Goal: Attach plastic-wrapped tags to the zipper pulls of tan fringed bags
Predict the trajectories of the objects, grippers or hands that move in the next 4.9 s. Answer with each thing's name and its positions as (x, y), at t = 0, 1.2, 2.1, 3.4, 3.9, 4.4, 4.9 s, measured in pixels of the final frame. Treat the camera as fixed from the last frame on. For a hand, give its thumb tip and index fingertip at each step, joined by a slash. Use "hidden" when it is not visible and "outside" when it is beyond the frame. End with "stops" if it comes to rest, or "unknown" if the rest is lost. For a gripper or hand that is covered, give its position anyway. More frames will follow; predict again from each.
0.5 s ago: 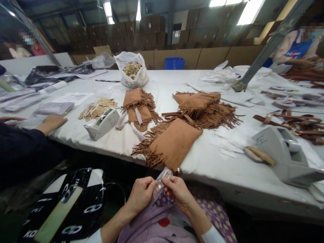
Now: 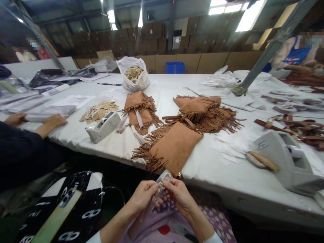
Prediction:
plastic-wrapped strap tag: (155, 196) (165, 185) (158, 195) hidden hidden (169, 185) (171, 185)
left hand: (161, 182)/(163, 193) (162, 189)/(167, 180) (132, 208)/(137, 203) unknown
right hand: (163, 179)/(162, 186) (165, 175)/(166, 183) (172, 170)/(172, 180) outside outside outside (177, 185)/(177, 194)

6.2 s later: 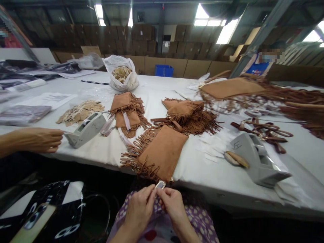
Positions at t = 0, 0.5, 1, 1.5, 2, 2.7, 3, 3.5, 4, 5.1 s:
plastic-wrapped strap tag: (158, 188) (155, 188) (158, 191) (157, 188) (157, 189) (150, 191) hidden hidden hidden hidden
left hand: (155, 190)/(158, 187) (156, 185)/(153, 193) (158, 190)/(158, 196) (156, 187)/(151, 193) (158, 188)/(154, 181) (148, 193)/(145, 182) (170, 196)/(178, 184) (173, 176)/(176, 173) (173, 179)/(181, 179) (175, 169)/(175, 176)
right hand: (156, 186)/(160, 199) (174, 187)/(173, 192) (159, 192)/(159, 184) (158, 190)/(160, 180) (164, 181)/(157, 193) (176, 194)/(174, 197) (187, 196)/(180, 194) (230, 180)/(223, 174) (241, 162)/(236, 161) (227, 146)/(228, 146)

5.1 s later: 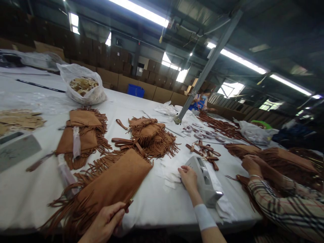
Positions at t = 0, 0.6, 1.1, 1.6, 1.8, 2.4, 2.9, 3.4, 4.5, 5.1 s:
tan fringed bag: (115, 181) (115, 181) (110, 183) (109, 185) (109, 185) (111, 183) (112, 182) (117, 182) (116, 182) (118, 180)
small translucent white wrapper: hidden (130, 193) (118, 230) (136, 200) (134, 199) (130, 205) (124, 210) (136, 207) (135, 214) (135, 220)
left hand: (127, 209)/(127, 218) (123, 210)/(123, 222) (123, 215)/(125, 222) (124, 211)/(121, 223) (125, 210)/(120, 224) (125, 210)/(121, 222) (122, 217)/(123, 193) (117, 232)/(126, 214) (123, 224)/(125, 214) (124, 216)/(126, 220)
right hand: (180, 168)/(181, 168) (133, 205)/(136, 202) (117, 227)/(116, 233) (139, 193)/(141, 195) (138, 193)/(139, 196) (134, 197)/(132, 200) (123, 209)/(120, 215) (136, 201)/(134, 199) (128, 223)/(128, 224) (131, 224)/(135, 210)

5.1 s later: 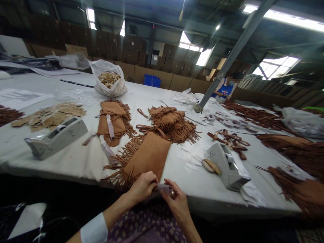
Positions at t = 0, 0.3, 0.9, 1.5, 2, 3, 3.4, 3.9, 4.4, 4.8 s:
small translucent white wrapper: (164, 188) (166, 182) (169, 182) (170, 186) (170, 187) (170, 186) (168, 186) (169, 188) (171, 186) (171, 185)
left hand: (155, 185)/(157, 187) (156, 179)/(159, 176) (162, 186)/(160, 189) (163, 187)/(162, 187) (162, 185)/(163, 187) (160, 185)/(162, 190) (154, 196)/(162, 190) (159, 191)/(156, 193) (164, 189)/(163, 189) (162, 187)/(163, 189)
right hand: (161, 190)/(163, 182) (164, 184)/(162, 188) (165, 185)/(168, 175) (164, 184)/(163, 185) (165, 185)/(164, 184) (167, 184)/(166, 184) (169, 185)/(166, 182) (167, 184)/(168, 183) (168, 183)/(169, 181) (172, 180)/(171, 179)

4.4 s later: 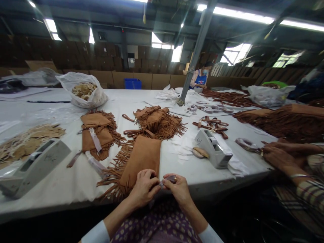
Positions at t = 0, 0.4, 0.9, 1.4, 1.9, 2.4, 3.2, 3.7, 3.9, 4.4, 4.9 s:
small translucent white wrapper: (166, 182) (166, 181) (165, 178) (166, 179) (167, 175) (169, 173) (169, 174) (169, 175) (169, 175) (171, 181) (173, 181)
left hand: (160, 186)/(160, 186) (159, 185)/(160, 187) (158, 185)/(160, 187) (159, 186)/(160, 189) (164, 180)/(166, 180) (164, 178)/(167, 178) (164, 179)/(166, 184) (164, 180)/(166, 183) (164, 180)/(165, 178) (166, 186)/(174, 184) (167, 189)/(172, 185)
right hand: (162, 179)/(164, 178) (166, 176)/(166, 175) (171, 174)/(170, 172) (166, 177)/(165, 178) (168, 175)/(166, 179) (169, 173)/(167, 173) (167, 176)/(168, 181) (169, 176)/(169, 179) (170, 176)/(170, 180) (173, 177)/(170, 177) (173, 176)/(171, 177)

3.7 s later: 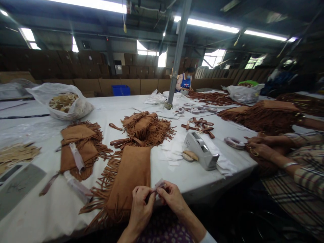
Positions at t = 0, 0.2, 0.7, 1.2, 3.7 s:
small translucent white wrapper: (158, 186) (157, 186) (160, 192) (163, 192) hidden
left hand: (153, 193)/(155, 195) (153, 192)/(153, 190) (155, 199)/(163, 196) (156, 203)/(161, 197) unknown
right hand: (157, 188)/(157, 191) (158, 187)/(159, 192) (162, 187)/(159, 188) (162, 186)/(161, 187) (222, 170)/(224, 178)

